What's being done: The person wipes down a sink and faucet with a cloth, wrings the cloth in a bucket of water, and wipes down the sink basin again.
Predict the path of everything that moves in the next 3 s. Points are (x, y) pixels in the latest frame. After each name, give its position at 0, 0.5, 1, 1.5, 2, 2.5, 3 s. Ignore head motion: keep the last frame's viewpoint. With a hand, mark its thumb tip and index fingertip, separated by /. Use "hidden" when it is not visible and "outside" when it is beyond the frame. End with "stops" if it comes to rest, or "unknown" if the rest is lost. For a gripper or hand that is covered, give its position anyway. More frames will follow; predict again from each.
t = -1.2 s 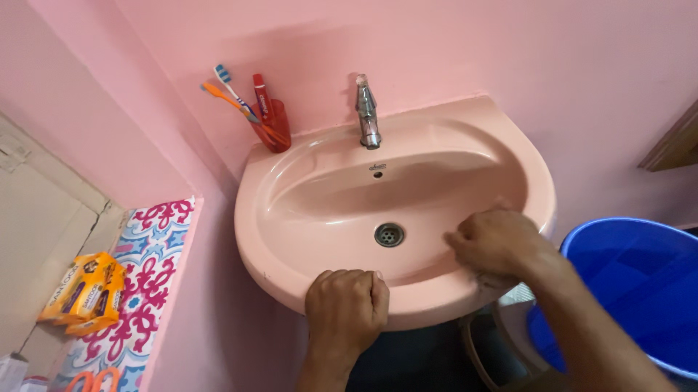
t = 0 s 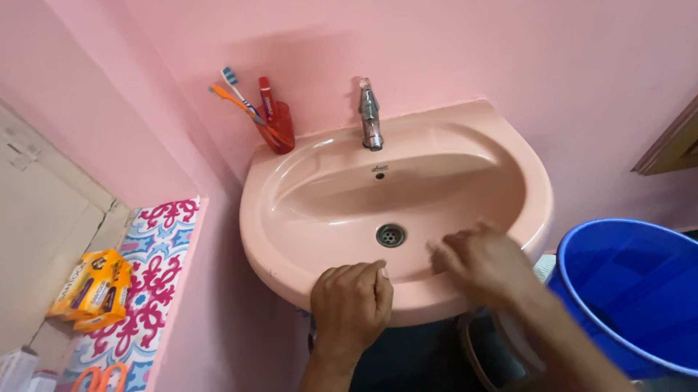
grey-brown cloth: (458, 272) (411, 289) (288, 267) (364, 318) (437, 292) (424, 267) (478, 241)
left hand: (380, 273)/(381, 266) (435, 307)/(411, 234) (287, 276)/(290, 245) (366, 281)/(368, 262) (456, 276)/(443, 255) (438, 254)/(414, 247) (439, 268)/(421, 247)
right hand: (435, 245)/(445, 266) (456, 219)/(445, 195) (460, 201)/(452, 211) (424, 237)/(427, 222) (431, 251)/(424, 225) (429, 300)/(429, 269) (497, 249)/(476, 212)

